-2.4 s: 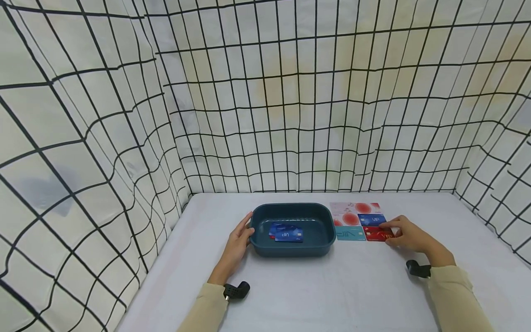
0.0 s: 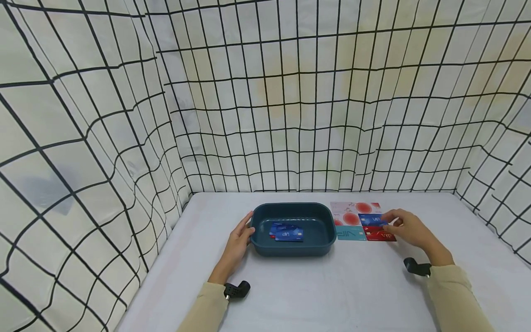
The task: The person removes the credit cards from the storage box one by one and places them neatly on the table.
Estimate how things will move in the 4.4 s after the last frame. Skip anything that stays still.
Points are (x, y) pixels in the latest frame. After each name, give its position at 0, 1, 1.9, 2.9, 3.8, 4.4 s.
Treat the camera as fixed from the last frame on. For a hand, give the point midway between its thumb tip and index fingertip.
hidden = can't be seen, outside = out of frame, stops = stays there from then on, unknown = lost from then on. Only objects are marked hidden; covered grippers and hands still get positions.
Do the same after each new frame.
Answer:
right hand: (370, 224) (332, 215) (291, 221) (277, 227) (283, 233) (282, 233)

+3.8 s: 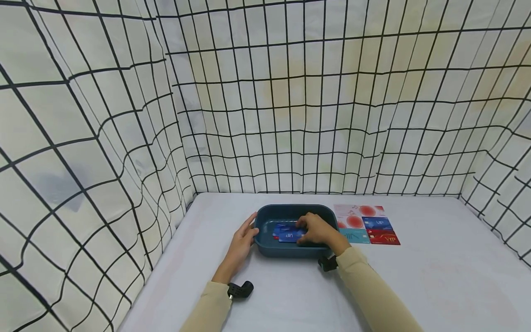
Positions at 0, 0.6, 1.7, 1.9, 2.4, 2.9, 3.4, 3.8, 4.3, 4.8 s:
blue VIP card: (291, 235) (291, 235) (289, 228) (288, 227) (289, 227) (288, 226) (289, 227) (289, 225) (289, 220) (300, 219)
right hand: (286, 234) (286, 234) (281, 227) (281, 226) (281, 226) (280, 225) (281, 224) (281, 222) (282, 217) (293, 216)

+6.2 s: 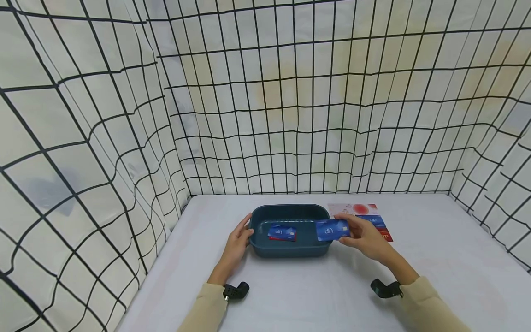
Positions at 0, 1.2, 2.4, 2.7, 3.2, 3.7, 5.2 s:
blue VIP card: (333, 230) (351, 236) (353, 247) stops
right hand: (326, 227) (344, 232) (344, 246) stops

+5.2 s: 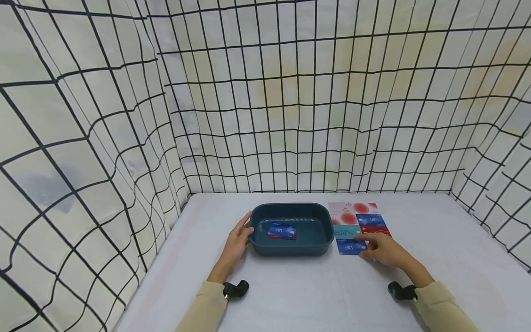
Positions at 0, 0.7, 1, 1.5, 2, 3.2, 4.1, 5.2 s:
right hand: (345, 246) (342, 235) (336, 231) (308, 228) (282, 222) (273, 224) (275, 229) (277, 229)

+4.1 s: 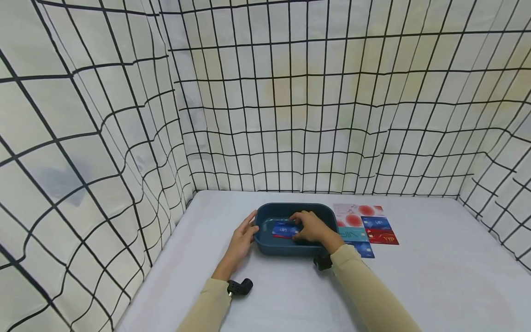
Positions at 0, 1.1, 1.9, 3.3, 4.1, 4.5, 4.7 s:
blue VIP card: (286, 231) (287, 228) (287, 221) (295, 218) (314, 224) (322, 226) (327, 227)
right hand: (280, 228) (282, 228) (281, 222) (290, 219) (309, 225) (316, 226) (321, 227)

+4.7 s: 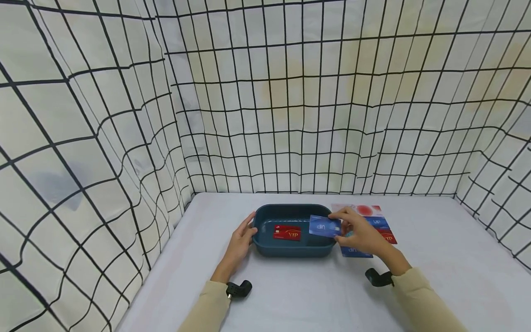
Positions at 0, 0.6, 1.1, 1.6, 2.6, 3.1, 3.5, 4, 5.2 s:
blue VIP card: (325, 227) (343, 225) (358, 228) (372, 235) (387, 253) stops
right hand: (320, 227) (339, 226) (353, 228) (366, 236) (381, 251) stops

